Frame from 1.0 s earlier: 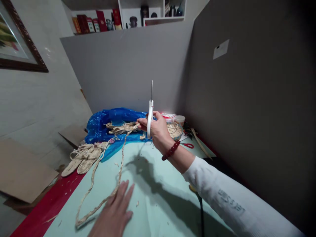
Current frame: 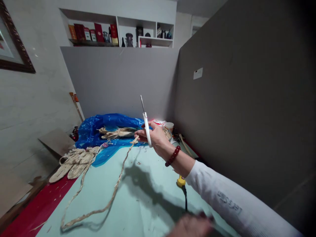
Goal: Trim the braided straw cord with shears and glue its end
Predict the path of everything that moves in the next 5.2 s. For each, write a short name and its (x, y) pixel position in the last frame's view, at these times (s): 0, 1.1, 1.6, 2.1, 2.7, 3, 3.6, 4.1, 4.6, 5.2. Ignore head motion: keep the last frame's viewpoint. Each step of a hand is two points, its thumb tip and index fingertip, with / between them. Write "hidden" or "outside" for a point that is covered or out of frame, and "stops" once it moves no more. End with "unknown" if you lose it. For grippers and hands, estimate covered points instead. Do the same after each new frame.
white-handled shears: (146, 122) (144, 125) (144, 127) (154, 133) (151, 140) (149, 155) (145, 161) (146, 157) (146, 160) (146, 160)
braided straw cord: (117, 188) (115, 184) (112, 188) (138, 152) (136, 161) (126, 156) (126, 153) (128, 153) (127, 153) (125, 153)
left hand: (184, 234)/(186, 215) (164, 216)/(169, 196) unknown
right hand: (140, 123)/(138, 123) (138, 127)/(138, 129) (131, 137)/(141, 131) (142, 138)/(147, 135) (142, 147)/(147, 144) (153, 163)/(150, 158) (156, 166)/(148, 151) (155, 157)/(150, 149) (157, 160)/(149, 150) (159, 164)/(147, 151)

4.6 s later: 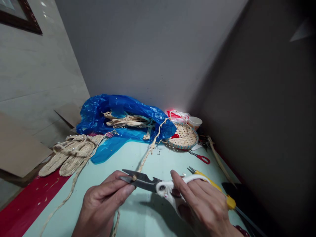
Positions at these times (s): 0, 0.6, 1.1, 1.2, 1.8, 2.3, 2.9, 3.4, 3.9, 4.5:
white-handled shears: (164, 188) (164, 190) (164, 190) (164, 189) (183, 174) (190, 168) (164, 186) (166, 187) (169, 178) (185, 173)
braided straw cord: (134, 177) (129, 180) (130, 176) (132, 173) (143, 192) (159, 208) (135, 178) (137, 181) (134, 181) (158, 206)
left hand: (138, 183)/(137, 178) (127, 188)/(127, 179) (129, 188)/(129, 180) (129, 187)/(127, 180) (143, 196)/(145, 191) (157, 211)/(157, 219) (134, 185)/(134, 177) (137, 192)/(136, 192) (133, 186)/(134, 179) (153, 212)/(161, 205)
right hand: (183, 191)/(172, 173) (187, 200)/(168, 176) (188, 198)/(170, 180) (189, 196)/(170, 181) (164, 186)/(172, 172) (168, 187)/(179, 172) (188, 202)/(171, 177) (188, 192)/(173, 174) (188, 189)/(174, 177) (163, 196)/(172, 178)

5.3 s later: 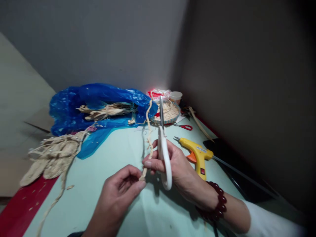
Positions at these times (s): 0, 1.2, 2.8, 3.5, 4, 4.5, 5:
white-handled shears: (163, 144) (169, 144) (179, 139) (178, 131) (176, 128) (174, 124) (154, 153)
braided straw cord: (143, 176) (110, 221) (138, 208) (153, 154) (151, 155) (133, 145) (112, 137)
left hand: (147, 177)/(144, 182) (95, 195)/(96, 187) (92, 186)/(96, 172) (153, 154)/(154, 160) (150, 155)/(152, 156) (134, 147)/(134, 146) (112, 143)/(113, 138)
right hand: (145, 165)/(154, 149) (147, 158)/(157, 148) (154, 162)/(161, 141) (155, 149)/(163, 134) (158, 144)/(162, 132) (164, 133)/(168, 124) (174, 159)/(155, 139)

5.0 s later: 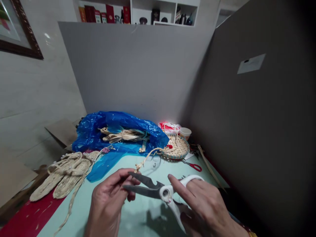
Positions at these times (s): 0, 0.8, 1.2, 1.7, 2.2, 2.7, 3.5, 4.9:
white-handled shears: (166, 194) (171, 190) (172, 188) (170, 189) (173, 188) (188, 177) (172, 191) (169, 191)
braided straw cord: (136, 170) (138, 176) (140, 176) (140, 178) (143, 174) (152, 190) (146, 181) (146, 184)
left hand: (136, 177)/(135, 172) (139, 183)/(137, 186) (142, 185)/(139, 184) (142, 184)/(140, 183) (143, 186)/(141, 182) (154, 191)/(153, 191) (148, 193)/(151, 193) (143, 196)/(150, 189)
right hand: (185, 206)/(169, 179) (189, 193)/(175, 171) (192, 191)/(176, 174) (193, 197)/(174, 175) (191, 191)/(176, 177) (171, 185)/(175, 171) (186, 206)/(173, 178) (187, 203)/(172, 181)

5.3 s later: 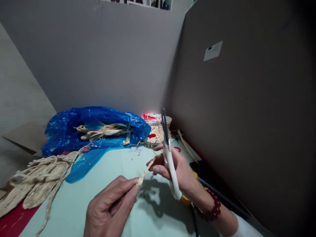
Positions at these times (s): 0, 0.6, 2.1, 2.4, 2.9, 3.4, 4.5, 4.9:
white-handled shears: (168, 153) (176, 148) (176, 143) (174, 146) (178, 144) (174, 133) (159, 135) (159, 138)
braided straw cord: (140, 181) (146, 184) (143, 187) (118, 184) (121, 199) (118, 192) outside outside
left hand: (138, 188)/(144, 182) (146, 184)/(144, 191) (146, 191)/(143, 199) (115, 171)/(114, 166) (100, 161)/(99, 154) (155, 199)/(158, 201) outside/(172, 224) outside
right hand: (152, 168)/(156, 151) (155, 169)/(159, 151) (159, 153)/(164, 144) (157, 154)/(162, 147) (160, 153)/(165, 145) (159, 138)/(165, 135) (146, 139)/(143, 139) (136, 157)/(144, 141)

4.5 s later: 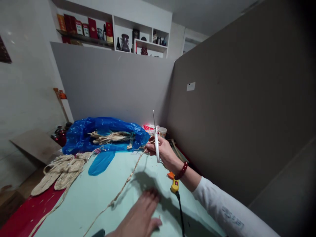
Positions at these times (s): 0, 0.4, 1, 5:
white-handled shears: (156, 137) (156, 137) (168, 125) (172, 121)
braided straw cord: (116, 199) (117, 193) (145, 156) (143, 140)
left hand: (159, 221)/(164, 201) (170, 209)/(174, 196) (149, 153)/(149, 149) unknown
right hand: (148, 139)/(146, 139) (144, 145)/(148, 139) (156, 127)/(159, 127) (157, 123)/(159, 120)

